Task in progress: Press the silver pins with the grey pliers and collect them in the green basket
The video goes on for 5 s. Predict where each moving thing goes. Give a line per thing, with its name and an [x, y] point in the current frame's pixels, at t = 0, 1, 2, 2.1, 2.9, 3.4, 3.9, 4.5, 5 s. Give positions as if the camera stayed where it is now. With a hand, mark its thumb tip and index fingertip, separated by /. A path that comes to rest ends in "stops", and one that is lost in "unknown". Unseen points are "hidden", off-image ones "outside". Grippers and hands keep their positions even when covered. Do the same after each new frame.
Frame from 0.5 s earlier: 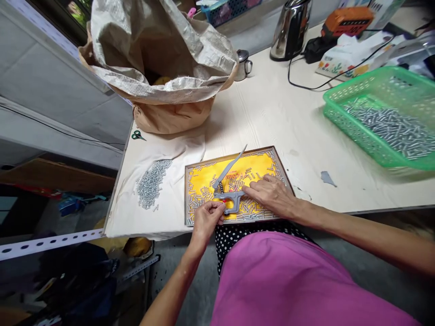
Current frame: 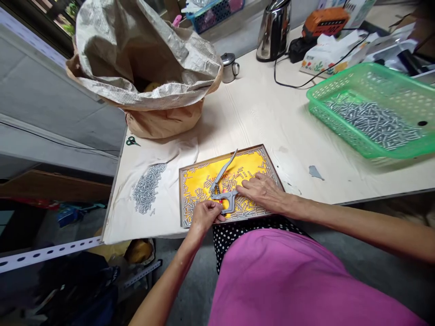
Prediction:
grey pliers: [224, 189] [224, 191] [232, 182] [233, 180] [236, 182] [230, 194] [226, 195] stops
left hand: [223, 206]/[223, 210] [224, 206]/[223, 211] [231, 186]/[230, 181] [232, 185]/[230, 177] [159, 202]/[162, 200] [154, 213]/[158, 213] [216, 204]/[215, 207] [220, 206]/[216, 211] [219, 207]/[217, 211]
right hand: [244, 191]/[242, 193] [239, 190]/[229, 169] [242, 177]/[241, 181] [241, 178]/[241, 178] [255, 158]/[257, 157] [245, 169]/[249, 169] [235, 167]/[242, 167] [231, 168]/[236, 166] [235, 202]/[233, 171]

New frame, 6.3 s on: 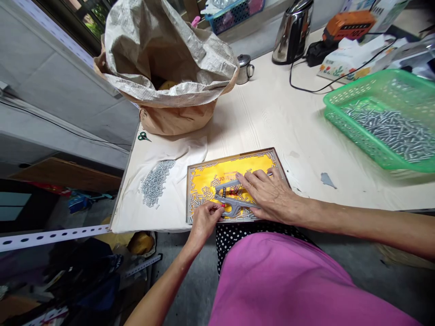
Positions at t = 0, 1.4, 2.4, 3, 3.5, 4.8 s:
grey pliers: [232, 197] [234, 189] [240, 175] [234, 187] stops
left hand: [224, 207]/[223, 212] [232, 195]/[229, 181] [189, 189]/[190, 186] [164, 203]/[167, 204] [213, 200]/[215, 202] [226, 198]/[224, 202]
right hand: [252, 203]/[237, 176] [243, 187]/[237, 180] [260, 157]/[267, 158] [252, 166]/[258, 165] [249, 165]/[257, 165] [248, 168]/[246, 161]

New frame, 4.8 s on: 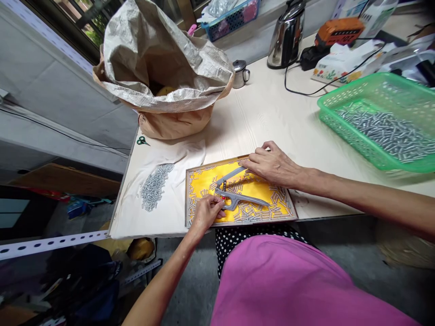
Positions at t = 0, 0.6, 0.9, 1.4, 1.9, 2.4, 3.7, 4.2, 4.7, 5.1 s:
grey pliers: [235, 191] [235, 194] [233, 192] [235, 188] [237, 184] [230, 189] [226, 193] [208, 169] [148, 189] [144, 192]
left hand: [225, 201]/[223, 205] [225, 202]/[224, 206] [223, 202]/[223, 205] [233, 193]/[232, 175] [240, 189]/[236, 173] [227, 171]/[232, 168] [166, 189]/[165, 190] [222, 190]/[216, 186] [172, 196]/[165, 188] [161, 203]/[157, 203]
right hand: [246, 171]/[244, 164] [247, 203]/[241, 171] [249, 195]/[241, 170] [243, 188]/[234, 175] [243, 191]/[239, 174] [242, 195]/[237, 180] [242, 197]/[249, 200] [214, 187]/[222, 187] [167, 194]/[176, 186] [158, 194]/[164, 191]

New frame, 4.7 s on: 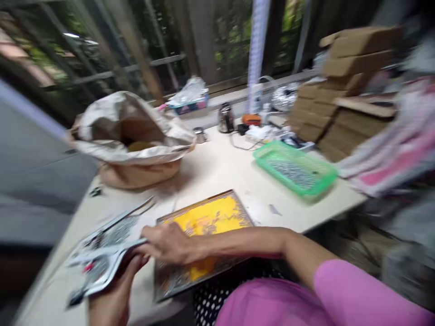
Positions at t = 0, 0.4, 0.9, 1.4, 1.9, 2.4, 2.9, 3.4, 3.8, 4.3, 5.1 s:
grey pliers: [109, 254] [97, 262] [184, 234] [199, 234] [200, 234] [200, 234] [205, 235] [208, 237] [209, 236] [210, 241] [213, 242]
left hand: [142, 256]/[132, 249] [119, 275]/[113, 278] [172, 260]/[171, 261] [201, 250]/[197, 256] [203, 249]/[197, 254] [206, 251]/[199, 256] [208, 253]/[205, 257] [206, 256]/[206, 258] [209, 256]/[207, 263] [208, 256]/[206, 264] [203, 253]/[198, 262]
right hand: [134, 256]/[146, 243] [118, 261]/[127, 255] [204, 231]/[202, 231] [217, 232]/[216, 233] [220, 230]/[213, 232] [221, 230]/[214, 232] [219, 232]/[220, 231] [208, 213]/[205, 212] [213, 215]/[207, 213] [213, 215]/[213, 217] [219, 217]/[217, 218]

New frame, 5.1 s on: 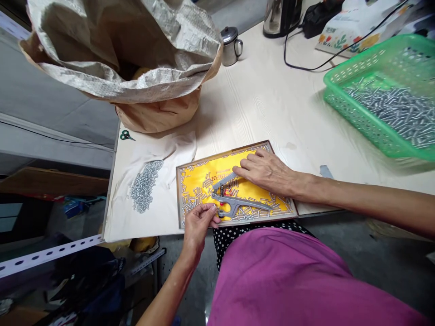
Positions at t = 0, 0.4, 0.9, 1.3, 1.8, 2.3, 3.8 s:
grey pliers: [232, 197] [232, 197] [233, 198] [231, 201] [231, 200] [231, 192] [271, 158]
left hand: [220, 205]/[216, 208] [225, 206]/[220, 209] [228, 207]/[221, 211] [227, 209]/[221, 212] [223, 207]/[219, 208] [227, 193]/[228, 173] [172, 196]/[168, 190]
right hand: [243, 172]/[240, 172] [244, 173]/[241, 174] [245, 174]/[236, 173] [241, 211]/[236, 176] [248, 206]/[239, 179] [244, 187]/[226, 178] [276, 173]/[278, 168]

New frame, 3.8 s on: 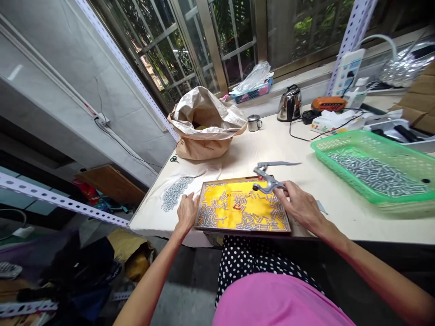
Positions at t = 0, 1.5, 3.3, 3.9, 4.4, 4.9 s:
grey pliers: [270, 178] [277, 187] [260, 179] stops
yellow cardboard tray: [241, 206] [240, 197] [245, 147] [262, 151] [274, 156] [310, 114]
batch of pressed silver pins: [241, 216] [243, 207] [269, 147] [299, 153] [337, 168] [342, 172]
left hand: [198, 195]/[195, 193] [195, 187]/[196, 190] [219, 142]/[221, 143] [246, 139]/[245, 142] [274, 128]/[265, 133] [345, 88]/[327, 100]
right hand: [275, 191]/[278, 191] [286, 203]/[283, 203] [331, 177]/[323, 180] [292, 181]/[292, 155] [309, 181]/[314, 157] [344, 151]/[363, 127]

